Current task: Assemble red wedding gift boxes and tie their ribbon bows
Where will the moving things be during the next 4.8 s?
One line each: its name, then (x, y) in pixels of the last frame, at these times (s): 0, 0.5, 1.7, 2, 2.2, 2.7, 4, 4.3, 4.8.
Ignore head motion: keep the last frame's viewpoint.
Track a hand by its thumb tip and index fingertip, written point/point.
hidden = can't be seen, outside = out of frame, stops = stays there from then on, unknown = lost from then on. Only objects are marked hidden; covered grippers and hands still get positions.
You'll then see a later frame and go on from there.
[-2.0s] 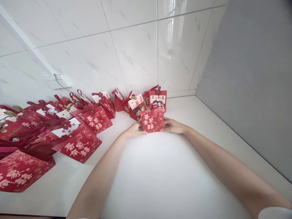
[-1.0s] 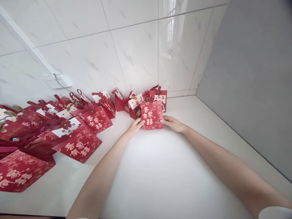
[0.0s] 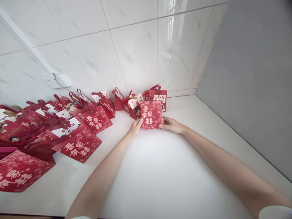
red floral gift box with gold characters: (151, 115) (152, 115) (151, 118) (151, 118) (151, 120) (159, 117) (152, 114) stops
left hand: (143, 119)/(147, 118) (148, 125)/(149, 120) (153, 132)/(142, 114) (154, 133)/(142, 114) (151, 131)/(149, 117) (153, 128)/(147, 129) (143, 119)/(147, 120) (143, 119)/(147, 121) (144, 118)/(150, 121)
right hand: (160, 126)/(159, 124) (160, 123)/(156, 120) (158, 126)/(160, 129) (159, 126)/(161, 129) (157, 129)/(162, 132) (165, 114)/(169, 109) (160, 119)/(154, 121) (160, 118)/(158, 121) (161, 116)/(157, 121)

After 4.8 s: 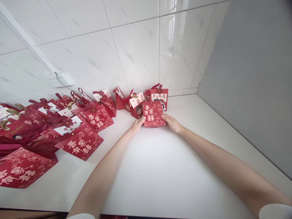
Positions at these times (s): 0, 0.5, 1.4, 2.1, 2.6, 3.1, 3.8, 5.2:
red floral gift box with gold characters: (154, 114) (155, 122) (154, 122) (155, 123) (155, 123) (155, 122) (152, 113) (149, 119)
left hand: (146, 117)/(151, 120) (144, 119)/(143, 112) (152, 130)/(150, 117) (154, 128)/(151, 116) (151, 126)/(150, 116) (143, 116)/(143, 118) (145, 121)/(143, 122) (137, 116)/(144, 114)
right hand: (162, 115)/(158, 119) (162, 120)/(160, 111) (158, 128)/(156, 117) (158, 126)/(156, 118) (159, 124)/(156, 118) (164, 115)/(161, 115) (162, 119)/(163, 120) (160, 123)/(164, 129)

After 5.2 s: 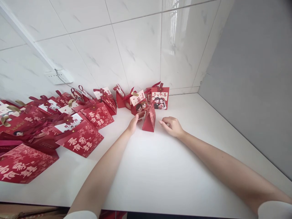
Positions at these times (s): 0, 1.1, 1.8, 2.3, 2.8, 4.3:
red floral gift box with gold characters: (149, 117) (155, 113) (154, 115) (153, 117) (155, 115) (156, 123)
left hand: (138, 114)/(144, 112) (152, 124)/(147, 128) (150, 124)/(147, 129) (147, 121)/(145, 125) (146, 120)/(146, 122) (153, 125)/(151, 118)
right hand: (160, 122)/(164, 127) (162, 121)/(165, 126) (160, 123)/(162, 128) (157, 129)/(159, 132) (157, 126)/(162, 130) (162, 115)/(158, 112)

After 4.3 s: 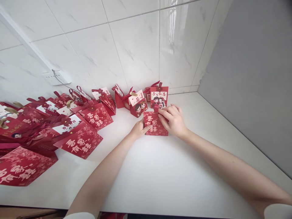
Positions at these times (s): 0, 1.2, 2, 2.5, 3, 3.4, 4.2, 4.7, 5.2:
red floral gift box with gold characters: (155, 123) (154, 116) (151, 116) (150, 114) (149, 114) (150, 114) (153, 116) stops
left hand: (152, 125)/(150, 118) (144, 117)/(148, 115) (141, 115)/(144, 112) (139, 114)/(144, 116) (139, 114)/(143, 113) (139, 115)/(145, 114) (144, 116)/(146, 117) (147, 121)/(149, 122) (147, 121)/(150, 121)
right hand: (161, 115)/(157, 112) (160, 117)/(160, 113) (157, 122)/(156, 123) (157, 124)/(156, 125) (160, 118)/(161, 118) (160, 117)/(156, 119) (162, 115)/(157, 111) (161, 116)/(157, 112) (162, 124)/(155, 115)

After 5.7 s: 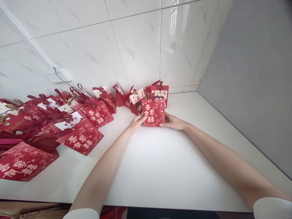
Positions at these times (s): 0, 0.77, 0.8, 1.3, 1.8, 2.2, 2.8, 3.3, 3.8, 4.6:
left hand: (147, 117)/(150, 115) (148, 117)/(150, 118) (148, 117)/(150, 118) (145, 117)/(145, 116) (145, 116)/(147, 115) (146, 125)/(147, 119) (146, 129)/(148, 123) (146, 128)/(146, 124) (146, 123)/(146, 118) (145, 122)/(144, 121)
right hand: (161, 125)/(156, 111) (163, 114)/(158, 109) (163, 114)/(158, 109) (162, 119)/(156, 111) stops

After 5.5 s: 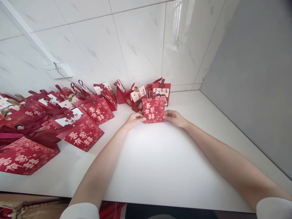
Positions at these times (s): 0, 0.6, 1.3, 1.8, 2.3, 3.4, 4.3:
left hand: (146, 119)/(145, 118) (147, 124)/(144, 122) (147, 123)/(144, 122) (146, 112)/(146, 111) (148, 113)/(149, 111) (142, 108)/(147, 108) (144, 110)/(148, 110)
right hand: (163, 117)/(164, 117) (163, 119)/(165, 120) (164, 120)/(165, 121) (164, 112)/(167, 119) (163, 113)/(161, 115) (164, 110)/(161, 112) (166, 110)/(161, 111)

